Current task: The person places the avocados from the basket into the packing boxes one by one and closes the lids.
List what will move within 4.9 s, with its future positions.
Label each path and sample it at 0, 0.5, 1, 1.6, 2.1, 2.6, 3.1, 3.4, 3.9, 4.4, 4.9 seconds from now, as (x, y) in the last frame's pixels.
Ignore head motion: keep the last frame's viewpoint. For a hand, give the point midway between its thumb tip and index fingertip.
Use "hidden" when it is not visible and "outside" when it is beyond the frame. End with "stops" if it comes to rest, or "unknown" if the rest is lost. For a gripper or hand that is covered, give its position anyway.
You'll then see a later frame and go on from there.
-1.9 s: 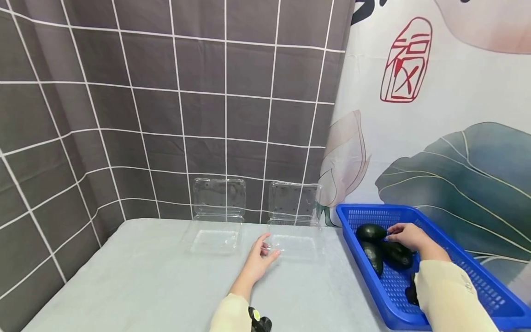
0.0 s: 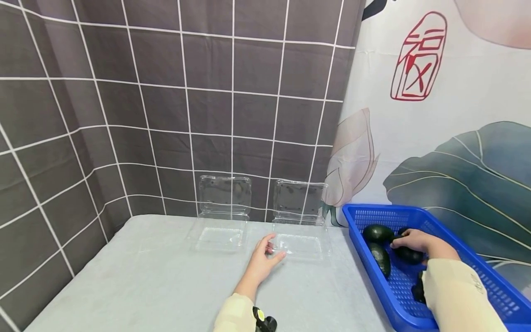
dark green avocado: hidden (406, 240) (402, 229) (397, 218) (383, 210) (371, 207) (359, 208) (354, 209) (348, 210) (343, 211) (337, 212)

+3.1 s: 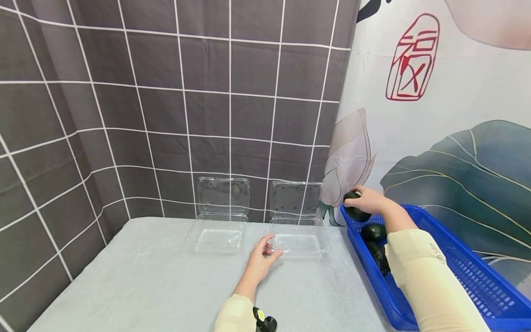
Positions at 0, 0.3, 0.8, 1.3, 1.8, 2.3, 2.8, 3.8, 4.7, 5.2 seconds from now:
dark green avocado: (357, 207) (352, 209) (346, 210) (341, 211) (335, 212) (332, 213) (329, 214) (323, 217) (317, 224) (315, 228)
right hand: (351, 199) (346, 200) (341, 201) (337, 202) (331, 203) (327, 205) (325, 206) (320, 209) (314, 216) (313, 221)

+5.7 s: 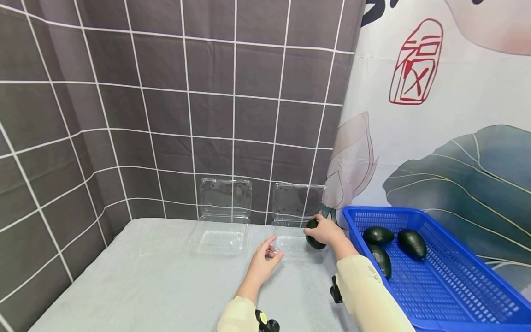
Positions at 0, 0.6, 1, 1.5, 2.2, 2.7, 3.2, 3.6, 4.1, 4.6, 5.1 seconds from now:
right hand: (314, 226) (312, 233) (311, 236) (312, 236) (312, 234) (328, 210) unknown

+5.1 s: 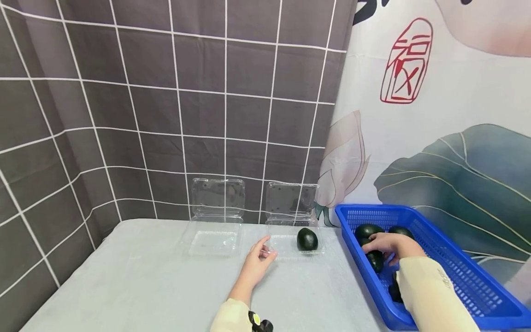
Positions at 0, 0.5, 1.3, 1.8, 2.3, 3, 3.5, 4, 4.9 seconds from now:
dark green avocado: (374, 258) (372, 240) (365, 227) (360, 224) (352, 221) (341, 220) (328, 218) (315, 218) (305, 220)
right hand: (371, 245) (370, 229) (359, 217) (355, 214) (348, 212) (333, 210) (323, 209) (312, 210) (301, 212)

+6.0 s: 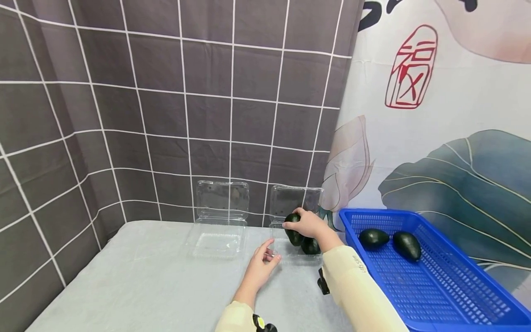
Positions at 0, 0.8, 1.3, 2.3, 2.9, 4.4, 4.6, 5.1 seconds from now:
dark green avocado: (295, 230) (290, 238) (287, 240) (288, 242) (296, 239) stops
right hand: (292, 219) (287, 228) (284, 233) (284, 234) (320, 217) (334, 235) (334, 242) (334, 251)

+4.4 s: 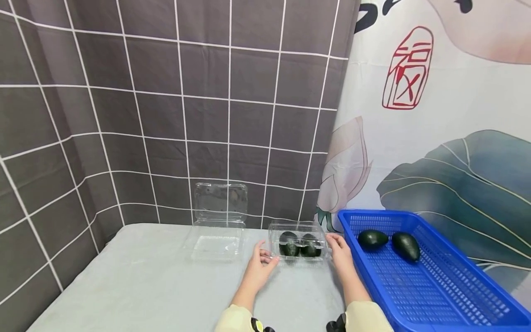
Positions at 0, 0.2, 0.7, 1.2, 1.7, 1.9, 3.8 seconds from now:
clear plastic clamshell box: (297, 241) (297, 241) (297, 242) (297, 243) (298, 243) (298, 243) (311, 235)
left hand: (276, 250) (272, 246) (274, 247) (270, 249) (276, 256) (278, 255) (262, 239)
right hand: (333, 236) (333, 243) (333, 252) (329, 261) (329, 261) (328, 260) (336, 256)

